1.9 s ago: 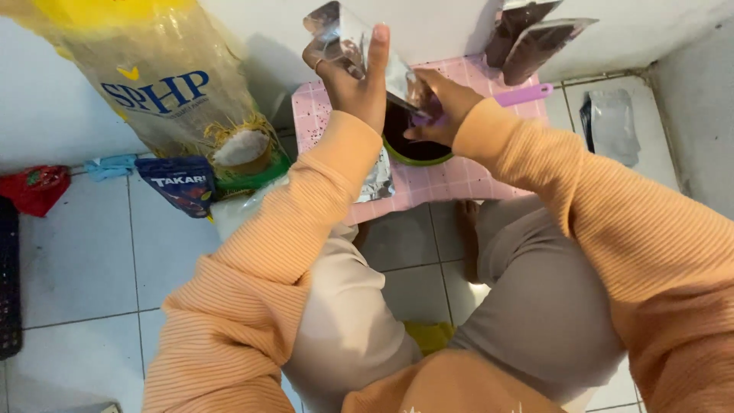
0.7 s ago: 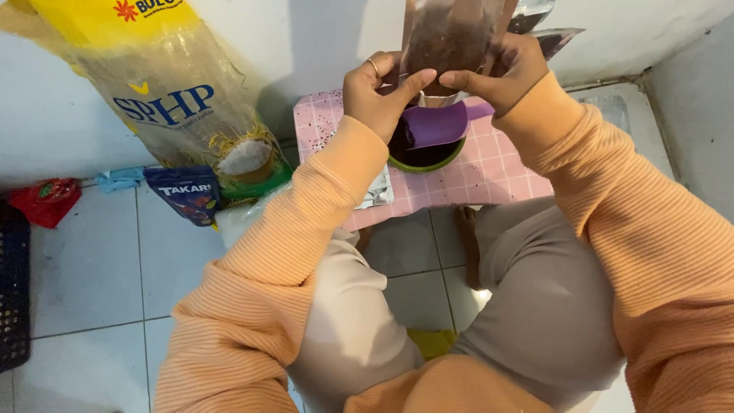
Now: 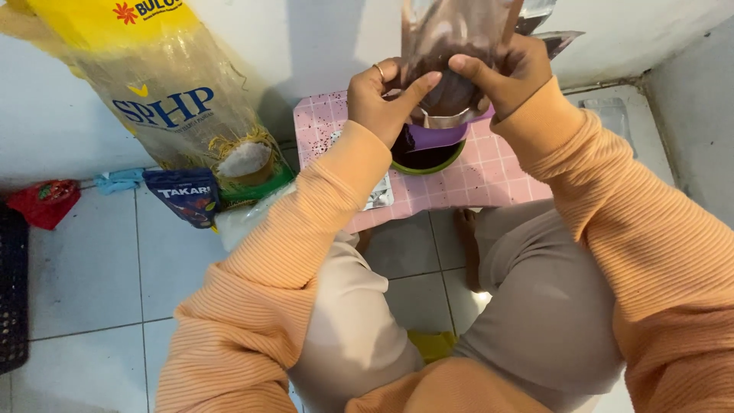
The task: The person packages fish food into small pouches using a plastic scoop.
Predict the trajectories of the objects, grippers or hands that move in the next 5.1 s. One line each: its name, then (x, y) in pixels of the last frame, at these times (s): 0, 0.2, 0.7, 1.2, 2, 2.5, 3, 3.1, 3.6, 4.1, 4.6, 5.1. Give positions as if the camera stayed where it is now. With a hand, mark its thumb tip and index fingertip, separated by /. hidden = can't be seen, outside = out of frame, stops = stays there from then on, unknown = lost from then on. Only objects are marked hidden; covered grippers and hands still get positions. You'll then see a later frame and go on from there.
clear and silver foil pouch: (453, 55) (453, 59) (437, 48) (436, 49) (443, 29) (444, 23) (502, 47) (483, 24) (436, 22) (444, 29) (431, 24) (445, 30)
left hand: (436, 76)/(420, 91) (429, 63)/(424, 85) (400, 57)/(399, 46) (410, 65)/(407, 55) (408, 51)/(401, 38) (411, 57)/(403, 44) (405, 69)/(408, 59) (399, 66)/(401, 56) (395, 59)/(398, 56) (410, 68)/(414, 74) (391, 58)/(390, 68) (412, 71)/(416, 80)
right hand: (452, 57)/(472, 79) (454, 59)/(478, 80) (482, 33)/(475, 66) (465, 54)/(454, 60) (493, 28)/(483, 53) (480, 38)/(482, 46) (456, 86)/(441, 91) (453, 78)/(447, 86) (471, 48)/(474, 52) (466, 48)/(466, 51) (466, 49)/(468, 56) (475, 48)/(476, 47)

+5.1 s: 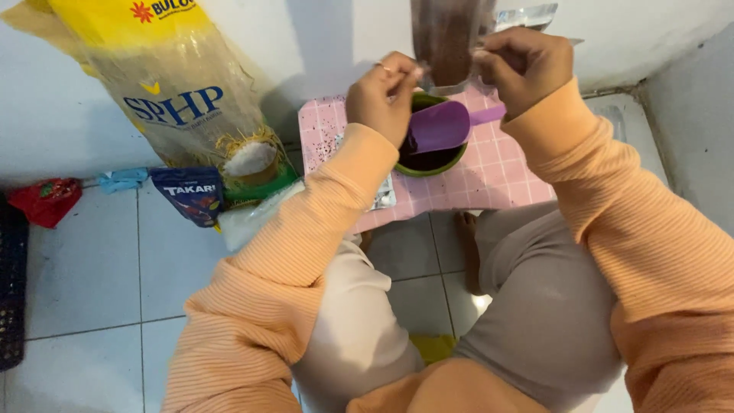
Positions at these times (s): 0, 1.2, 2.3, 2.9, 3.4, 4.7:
clear and silver foil pouch: (448, 34) (480, 36) (372, 77) (364, 75) (360, 81) (362, 84)
purple plastic scoop: (444, 125) (444, 125) (444, 125) (441, 130) (449, 94) (441, 116)
left hand: (416, 73)/(420, 82) (423, 83)/(426, 89) (380, 75)/(351, 42) (392, 87)/(342, 45) (382, 104)/(340, 52) (386, 104)/(344, 54)
right hand: (477, 53)/(478, 52) (448, 91)/(457, 70) (390, 176)/(381, 122) (481, 128)/(476, 118) (486, 79)/(481, 82) (490, 117)/(482, 96)

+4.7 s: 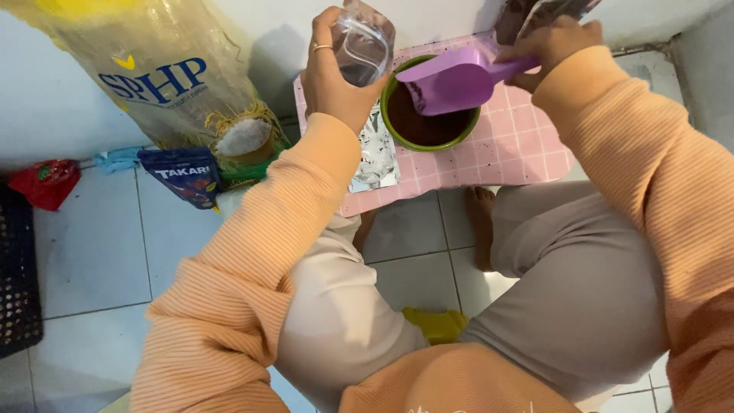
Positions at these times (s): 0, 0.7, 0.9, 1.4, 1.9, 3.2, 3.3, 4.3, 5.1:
clear and silver foil pouch: (364, 48) (378, 69) (384, 71) (399, 65) (410, 69) (413, 77) (413, 75) (388, 62) (386, 63)
purple plastic scoop: (453, 83) (462, 100) (488, 78) (538, 10) (523, 27) (505, 33) (506, 24) (462, 90) (480, 83)
left hand: (390, 71)/(342, 12) (391, 98)/(356, 45) (399, 98)/(362, 46) (415, 89)/(382, 40) (425, 94)/(399, 45) (426, 96)/(400, 51) (426, 98)/(400, 55) (406, 87)/(372, 42) (401, 92)/(368, 42)
right hand: (506, 82)/(499, 58) (494, 94)/(505, 89) (524, 70)/(536, 65) (592, 13)/(610, 8) (572, 31)/(599, 15) (552, 40)/(591, 23) (547, 38)/(587, 14) (487, 79)/(505, 75) (520, 77)/(535, 72)

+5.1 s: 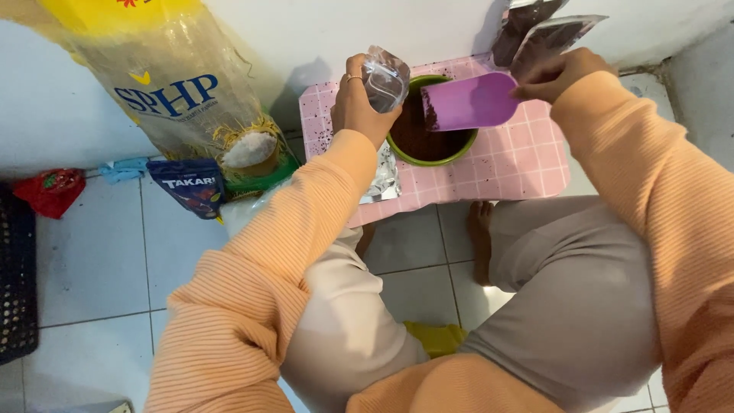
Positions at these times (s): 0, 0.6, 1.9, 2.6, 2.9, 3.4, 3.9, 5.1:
clear and silver foil pouch: (385, 80) (398, 80) (409, 89) (409, 93) (406, 96) (405, 88) (383, 74) (378, 76)
purple plastic scoop: (476, 101) (523, 38) (496, 52) (489, 47) (486, 55) (504, 28) (461, 107) (478, 95)
left hand: (400, 108)/(368, 60) (415, 107)/(386, 57) (421, 112)/(396, 69) (420, 113)/(401, 74) (421, 107)/(402, 67) (417, 113)/(397, 72) (404, 88)/(369, 57) (396, 98)/(362, 58)
right hand: (514, 96)/(528, 91) (574, 47)/(596, 39) (543, 60)/(570, 29) (546, 42)/(566, 30) (541, 55)/(568, 37) (562, 32)/(581, 25) (489, 96)/(506, 97) (516, 92)/(530, 86)

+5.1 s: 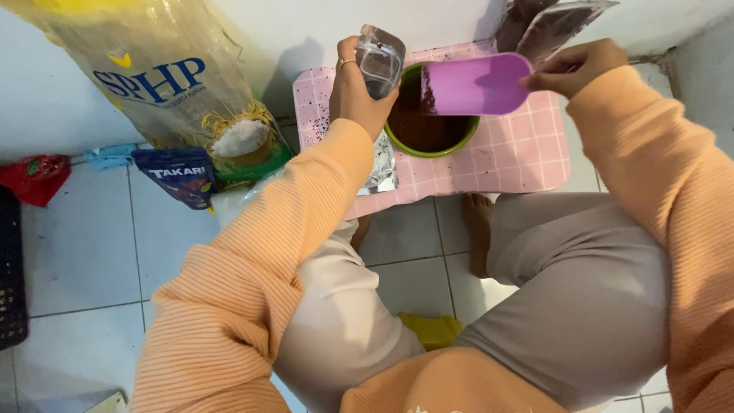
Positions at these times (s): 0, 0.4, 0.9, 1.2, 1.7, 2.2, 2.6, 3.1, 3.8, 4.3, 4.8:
clear and silver foil pouch: (380, 63) (396, 68) (407, 73) (412, 80) (405, 64) (392, 59) (381, 60) (390, 66) (406, 70) (408, 72) (411, 77)
purple plastic scoop: (482, 85) (527, 36) (502, 38) (492, 38) (502, 52) (458, 97) (452, 102) (498, 59) (519, 28) (508, 35) (500, 31)
left hand: (398, 87)/(363, 43) (407, 97)/(380, 45) (414, 99)/(393, 54) (416, 102)/(398, 58) (416, 88)/(394, 50) (411, 82)/(379, 43) (401, 83)/(366, 43) (405, 94)/(377, 49) (419, 96)/(393, 50) stops
right hand: (522, 83)/(537, 76) (572, 47)/(605, 34) (551, 51)/(591, 27) (543, 43)/(584, 35) (541, 56)/(564, 45) (482, 85)/(505, 88) (477, 92)/(498, 97) (541, 60)/(557, 52) (568, 32)/(599, 26) (558, 27)/(592, 27) (555, 34)/(589, 19)

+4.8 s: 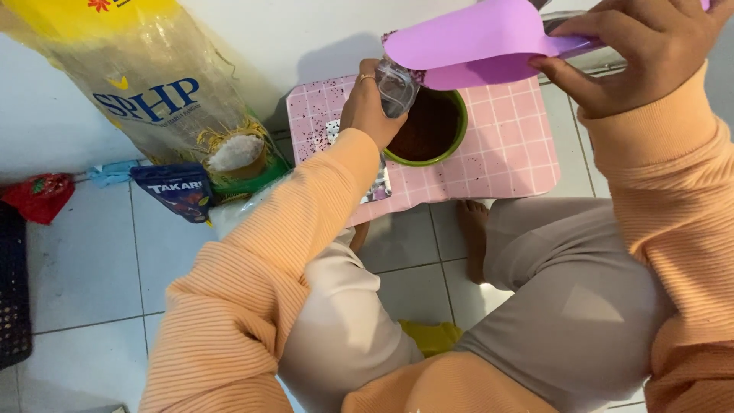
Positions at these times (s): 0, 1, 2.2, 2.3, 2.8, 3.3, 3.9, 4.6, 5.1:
clear and silver foil pouch: (397, 89) (374, 74) (371, 75) (373, 74) (374, 76) (377, 76) (389, 72) (396, 77) (401, 87)
purple plastic scoop: (476, 46) (447, 103) (458, 100) (454, 102) (447, 105) (483, 56) (494, 36) (486, 40) (475, 38)
left hand: (405, 111)/(382, 69) (388, 102)/(357, 57) (385, 104)/(355, 60) (388, 102)/(357, 58) (387, 103)/(356, 58) (389, 103)/(360, 60) (399, 100)/(369, 53) (404, 102)/(381, 58) (405, 107)/(386, 73)
right hand: (527, 47)/(560, 32) (472, 88)/(495, 91) (492, 90)/(506, 91) (487, 90)/(498, 91) (474, 95)/(495, 97) (528, 62)/(540, 57) (540, 38)/(569, 24) (539, 54)/(567, 35) (526, 37)/(554, 29)

